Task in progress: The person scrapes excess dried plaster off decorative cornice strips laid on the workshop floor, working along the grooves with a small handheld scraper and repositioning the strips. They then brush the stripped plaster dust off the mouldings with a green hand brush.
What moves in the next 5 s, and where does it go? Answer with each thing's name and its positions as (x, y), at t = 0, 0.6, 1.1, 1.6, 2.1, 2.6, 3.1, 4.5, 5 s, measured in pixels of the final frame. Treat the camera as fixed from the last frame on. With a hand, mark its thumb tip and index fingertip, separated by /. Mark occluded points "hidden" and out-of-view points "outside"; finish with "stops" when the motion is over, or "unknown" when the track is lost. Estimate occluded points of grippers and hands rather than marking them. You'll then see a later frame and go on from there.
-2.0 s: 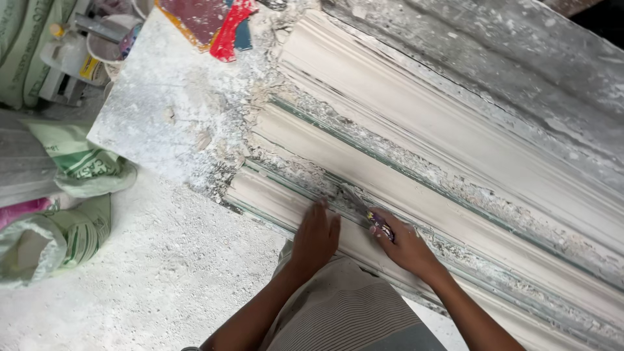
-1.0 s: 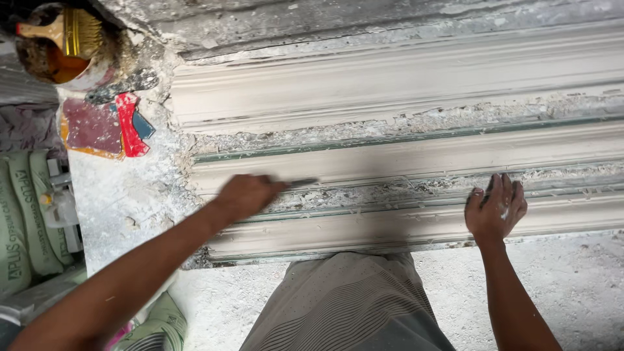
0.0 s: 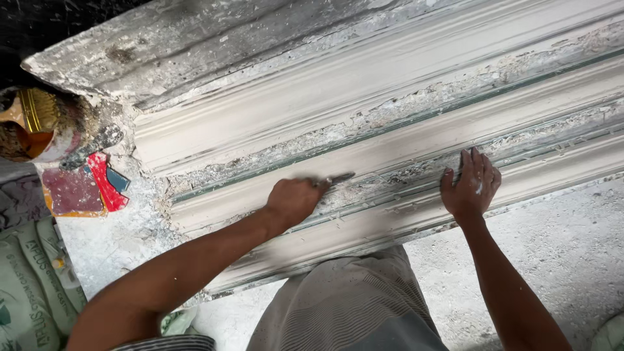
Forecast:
small metal scraper with purple patterned handle: (329, 181) (342, 175) (358, 163) (364, 155) (379, 149) (411, 140) (432, 135) (429, 133) (472, 118)
left hand: (311, 192)/(320, 184) (326, 186)/(340, 175) (341, 173)/(354, 162) (348, 169)/(360, 156) (365, 158)/(374, 148) (391, 144)/(405, 136) (413, 144)/(424, 136) (419, 143)/(424, 129) (455, 131)/(461, 117)
right hand: (451, 170)/(465, 150) (439, 165)/(454, 146) (432, 164)/(447, 145) (482, 146)/(494, 125) (468, 149)/(479, 131) (469, 150)/(477, 131) (475, 149)/(485, 132) (587, 108)/(605, 87) (583, 108)/(612, 81)

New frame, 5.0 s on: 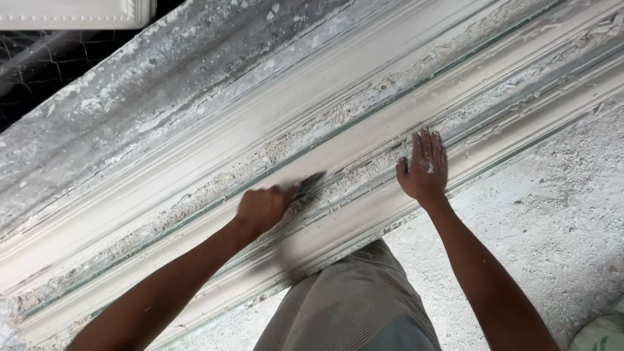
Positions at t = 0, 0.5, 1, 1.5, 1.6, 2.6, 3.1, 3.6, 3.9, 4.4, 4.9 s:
small metal scraper with purple patterned handle: (302, 187) (337, 171) (350, 163) (374, 150) (355, 159) (387, 141) (426, 119) (453, 105) (482, 86) (473, 94) (459, 98)
left hand: (284, 204)/(294, 187) (317, 188)/(330, 171) (333, 172)/(347, 161) (356, 162)/(368, 150) (339, 171)/(351, 158) (367, 156)/(375, 143) (404, 132)/(418, 118) (431, 121)/(446, 106) (464, 106)/(463, 98) (450, 108)/(460, 98) (442, 111)/(448, 100)
right hand: (405, 158)/(417, 132) (410, 157)/(421, 132) (414, 156)/(425, 133) (414, 162)/(421, 141) (414, 161)/(421, 141) (501, 99)/(521, 74) (515, 96)/(527, 72) (517, 96)/(528, 75) (511, 103)/(526, 78) (512, 103)/(520, 83) (534, 93)/(548, 62)

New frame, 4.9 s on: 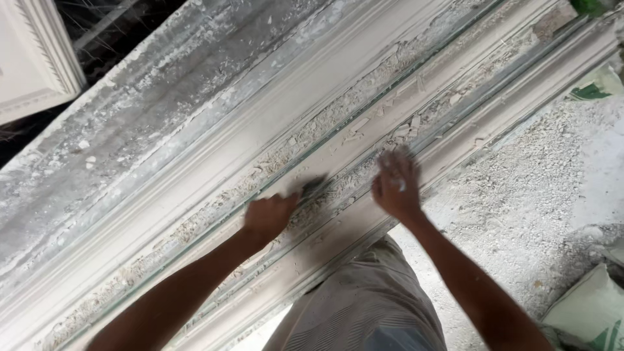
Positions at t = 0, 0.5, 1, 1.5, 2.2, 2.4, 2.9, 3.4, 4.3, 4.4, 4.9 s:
small metal scraper with purple patterned handle: (306, 190) (331, 174) (354, 154) (359, 149) (386, 137) (376, 149) (397, 126) (417, 104) (429, 95) (427, 94) (446, 86)
left hand: (290, 206)/(298, 192) (312, 191)/(322, 176) (333, 179)/(344, 161) (340, 169)/(351, 151) (363, 164)/(370, 144) (368, 169)/(371, 151) (386, 150)/(389, 133) (398, 130)/(401, 113) (416, 108)/(425, 93) (410, 111)/(419, 95) (429, 115)/(433, 98)
right hand: (373, 176)/(377, 150) (389, 156)/(393, 132) (396, 150)/(397, 128) (401, 150)/(401, 137) (404, 156)/(408, 142) (404, 156)/(408, 142) (456, 129)/(457, 117) (517, 50)/(526, 27) (501, 57)/(510, 32) (502, 57)/(512, 31) (508, 57)/(512, 35)

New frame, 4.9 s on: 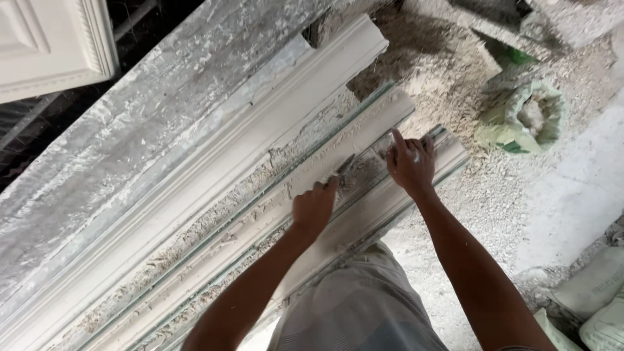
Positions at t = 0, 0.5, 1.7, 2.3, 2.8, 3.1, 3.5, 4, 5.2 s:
small metal scraper with purple patterned handle: (339, 172) (334, 178) (367, 167) (377, 150) (383, 154) (386, 155) (296, 234) (278, 242) outside
left hand: (324, 200)/(329, 183) (325, 196)/(328, 181) (356, 185)/(354, 168) (375, 164)/(373, 163) (400, 162)/(395, 153) (396, 168)/(390, 162) (299, 247)/(296, 229) (278, 251)/(281, 234) outside
right hand: (392, 147)/(394, 127) (395, 146)/(395, 125) (420, 143)/(424, 121) (417, 140)/(423, 122) (417, 143)/(423, 126) (419, 140)/(422, 127) (425, 138)/(419, 131) (425, 134)/(420, 126) outside

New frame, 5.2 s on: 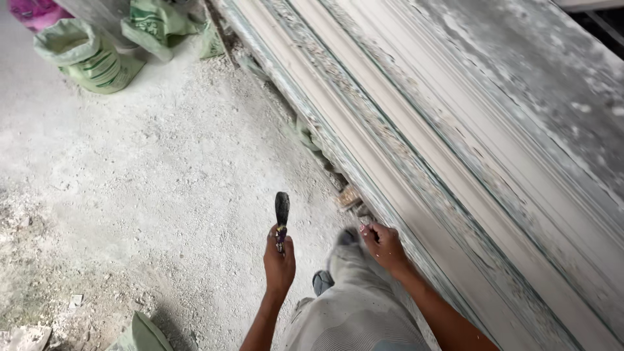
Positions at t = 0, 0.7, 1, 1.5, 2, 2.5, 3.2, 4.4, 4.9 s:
small metal scraper with purple patterned handle: (282, 222) (262, 90) (268, 39) outside outside outside outside (283, 63) (276, 48)
left hand: (288, 237)/(280, 225) (267, 101)/(261, 92) (261, 49)/(263, 40) outside (295, 2)/outside outside (243, 2)/(241, 7) (274, 67)/(279, 64) (267, 58)/(270, 53)
right hand: (360, 229)/(363, 233) (310, 97)/(308, 90) (303, 83)/(303, 76) (314, 53)/(321, 52) (325, 85)/(331, 85) (332, 88)/(336, 86) (284, 34)/(289, 33) (276, 61)/(287, 66) (268, 45)/(276, 49)

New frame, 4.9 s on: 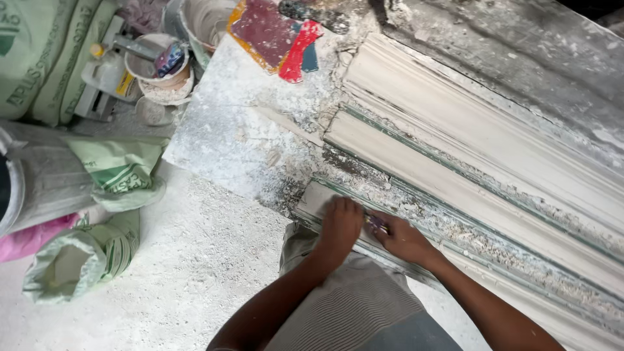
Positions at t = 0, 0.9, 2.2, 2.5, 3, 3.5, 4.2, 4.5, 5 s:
small metal scraper with purple patterned handle: (372, 221) (356, 185) (267, 205) (270, 189) (317, 174) (385, 209) (370, 211) (338, 198) (342, 198)
left hand: (345, 215)/(343, 204) (319, 191)/(304, 171) (275, 220)/(275, 212) (274, 206)/(274, 198) (303, 176)/(307, 165) (366, 212)/(381, 202) (346, 204)/(362, 203) (320, 198)/(336, 199) (320, 190)/(340, 195)
right hand: (367, 228)/(364, 213) (352, 180)/(351, 186) (333, 184)/(330, 172) (356, 188)/(355, 179) (446, 270)/(477, 270) (457, 276)/(498, 288) (454, 276)/(494, 289) (445, 275)/(489, 291) (445, 276)/(490, 292)

